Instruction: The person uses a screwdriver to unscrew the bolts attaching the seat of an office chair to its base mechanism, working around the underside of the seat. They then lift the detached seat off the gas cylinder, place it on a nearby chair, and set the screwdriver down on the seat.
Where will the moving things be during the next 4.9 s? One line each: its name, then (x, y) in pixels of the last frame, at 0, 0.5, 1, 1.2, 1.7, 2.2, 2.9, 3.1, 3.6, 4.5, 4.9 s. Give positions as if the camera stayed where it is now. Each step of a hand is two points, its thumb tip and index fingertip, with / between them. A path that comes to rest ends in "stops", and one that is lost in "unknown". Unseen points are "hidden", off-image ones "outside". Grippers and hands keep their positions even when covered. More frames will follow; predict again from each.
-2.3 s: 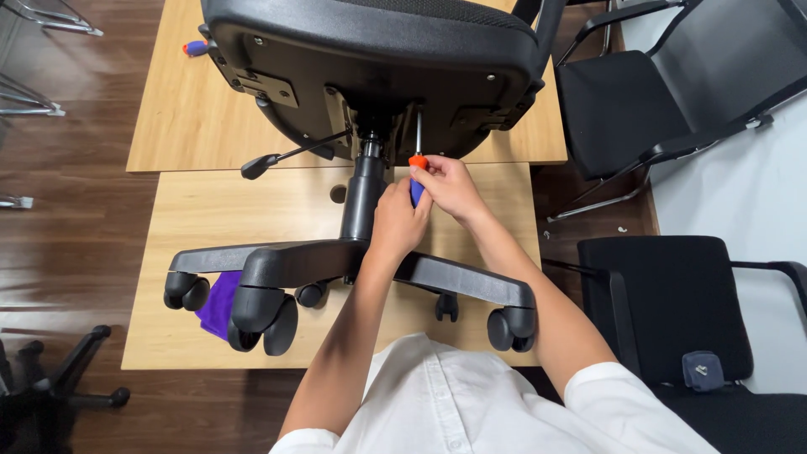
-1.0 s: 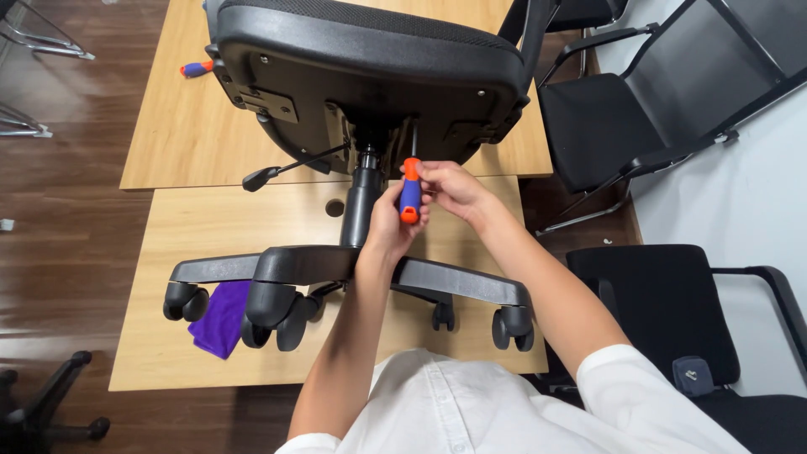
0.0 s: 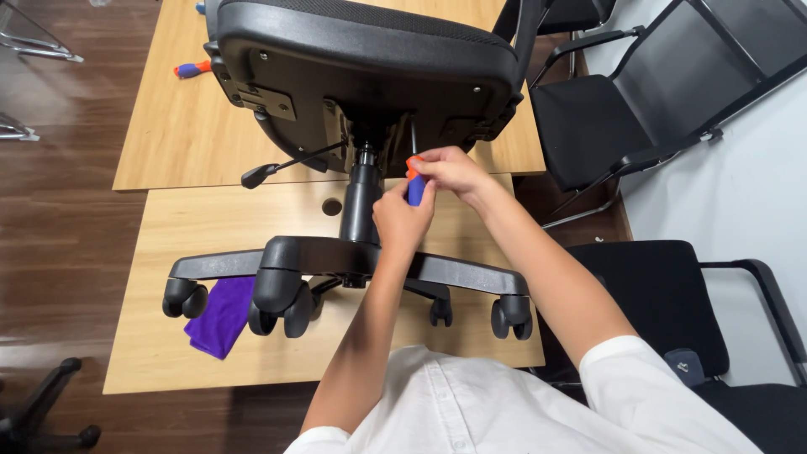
orange and blue screwdriver: (415, 174) (422, 173) (419, 183) (418, 178) (460, 178) (486, 173) (489, 171) (493, 173) (503, 169) (505, 171) (488, 185)
left hand: (431, 180)/(420, 186) (439, 184)/(424, 188) (416, 187)/(427, 185) (423, 186)/(417, 181) (461, 183)/(460, 187) (492, 182)/(490, 188) (488, 198)/(489, 195) (495, 197)/(487, 192) (483, 209)/(478, 204) (496, 159)/(487, 158) (465, 154)/(460, 145)
right hand: (412, 161)/(408, 165) (417, 170)/(419, 168) (412, 171)/(414, 178) (415, 172)/(415, 178) (455, 169)/(454, 172) (482, 166)/(477, 164) (490, 162)/(485, 156) (493, 160)/(486, 158) (503, 144)/(487, 159) (510, 158)/(499, 168) (491, 175)/(482, 181)

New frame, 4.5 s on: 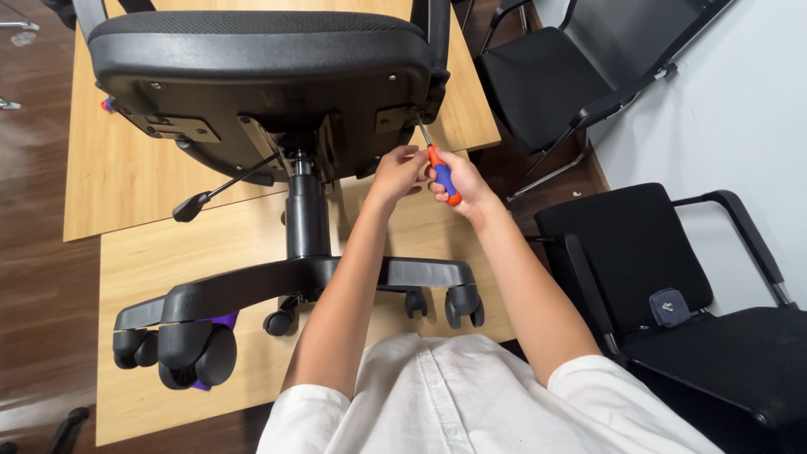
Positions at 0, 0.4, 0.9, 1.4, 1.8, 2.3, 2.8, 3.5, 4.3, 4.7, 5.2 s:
orange and blue screwdriver: (436, 161) (424, 178) (403, 181) (403, 179) (406, 183) (402, 184) (440, 174) (440, 162) (443, 160) (442, 165) (439, 176)
left hand: (425, 152)/(420, 149) (400, 148)/(395, 139) (384, 143)/(383, 135) (388, 143)/(388, 138) (391, 143)/(390, 138) (391, 142)/(390, 138) (435, 140)/(431, 126) (434, 133)/(434, 127) (440, 132)/(446, 136) (441, 133)/(447, 139) (437, 150)/(442, 156)
right hand: (439, 148)/(431, 160) (425, 168)/(418, 175) (399, 172)/(392, 183) (399, 173)/(392, 178) (411, 167)/(397, 178) (402, 169)/(393, 185) (438, 163)/(429, 176) (435, 159)/(441, 167) (438, 155)/(430, 161) (443, 154)/(431, 163) (434, 176)/(434, 171)

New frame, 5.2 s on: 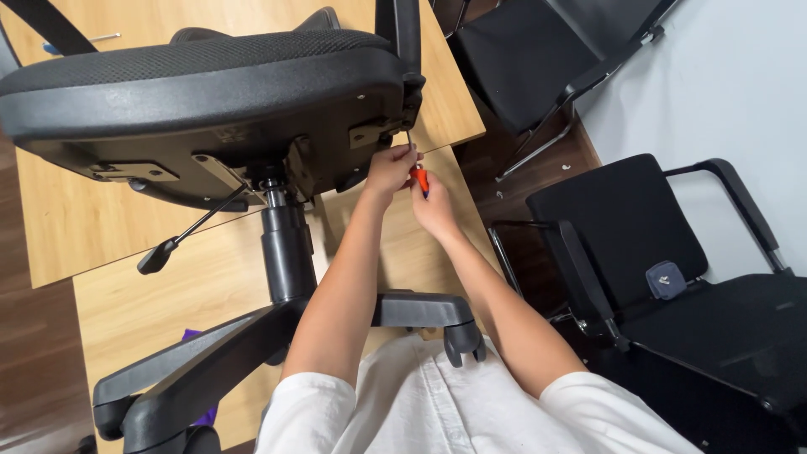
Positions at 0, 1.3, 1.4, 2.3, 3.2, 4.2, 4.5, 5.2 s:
orange and blue screwdriver: (420, 177) (415, 180) (412, 180) (408, 179) (407, 181) (382, 202) (376, 219) (376, 171)
left hand: (414, 149)/(420, 155) (407, 155)/(413, 161) (403, 157)/(408, 163) (399, 153)/(406, 161) (403, 153)/(400, 157) (367, 171)/(372, 161) (364, 181)/(375, 169) (365, 142)/(371, 127)
right hand: (414, 179)/(414, 173) (411, 187)/(411, 181) (409, 187)/(409, 180) (402, 180)/(400, 181) (406, 178)/(401, 193) (373, 219)/(370, 227) (362, 228)/(361, 243) (366, 187)/(371, 198)

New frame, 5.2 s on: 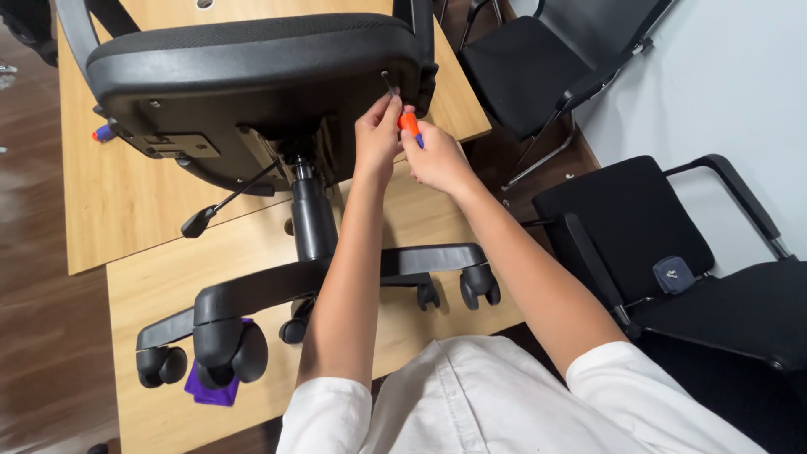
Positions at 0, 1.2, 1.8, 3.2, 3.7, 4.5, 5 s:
orange and blue screwdriver: (407, 122) (410, 117) (407, 117) (402, 120) (374, 134) (327, 170) (327, 168)
left hand: (397, 97)/(401, 88) (400, 92)/(403, 83) (397, 93)/(404, 85) (395, 90)/(402, 84) (367, 91)/(368, 80) (315, 142)/(325, 140) (314, 139)/(323, 135)
right hand: (402, 129)/(404, 144) (405, 127)/(410, 136) (405, 131)/(414, 131) (396, 119)/(392, 136) (371, 138)/(362, 137) (329, 181)/(314, 179) (332, 176)/(315, 174)

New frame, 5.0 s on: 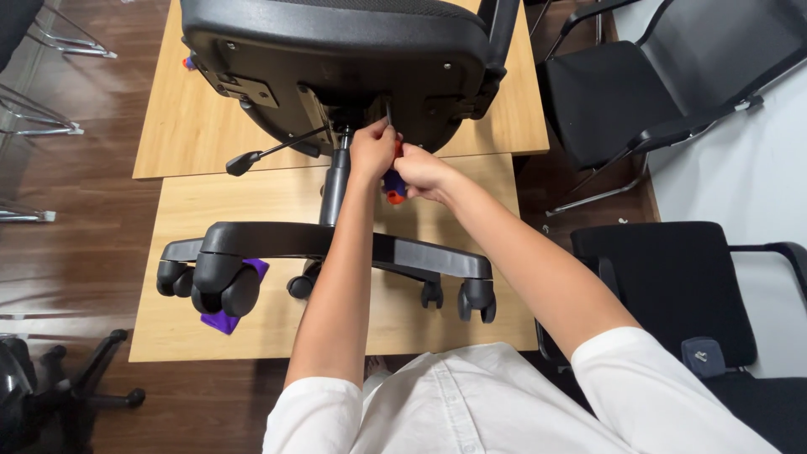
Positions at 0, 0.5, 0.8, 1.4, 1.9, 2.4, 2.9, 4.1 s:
orange and blue screwdriver: (393, 156) (393, 155) (387, 153) (388, 155) (388, 153) (387, 152) (380, 153) (321, 112)
left hand: (390, 127)/(399, 125) (388, 127)/(398, 126) (386, 127)/(391, 119) (387, 121)/(389, 115) (386, 121)/(379, 113) (386, 122)/(376, 113) (379, 123)/(371, 112) (321, 102)/(298, 50)
right hand: (396, 166)/(381, 160) (388, 152)/(378, 158) (379, 156)/(377, 153) (379, 139)/(383, 154) (378, 140)/(380, 152) (374, 141)/(375, 152) (371, 151)/(362, 160) (323, 121)/(316, 117)

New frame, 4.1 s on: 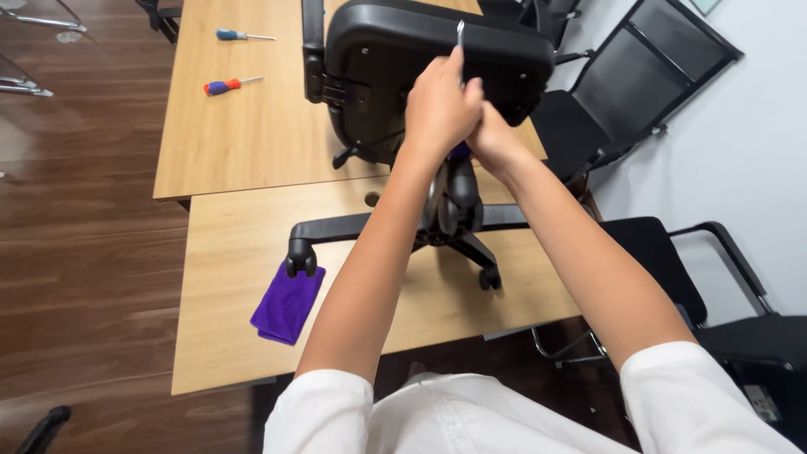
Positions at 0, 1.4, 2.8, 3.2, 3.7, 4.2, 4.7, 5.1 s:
orange and blue screwdriver: (460, 95) (407, 132) (404, 141) (358, 103) (353, 96) stops
left hand: (476, 83)/(457, 47) (407, 114)/(404, 102) (406, 113)/(408, 112) (358, 72)/(365, 70) (354, 64)/(359, 61) stops
right hand: (457, 103)/(442, 104) (397, 124)/(389, 138) (397, 138)/(392, 152) (357, 98)/(352, 110) (350, 92)/(346, 104) (348, 89)/(342, 100) stops

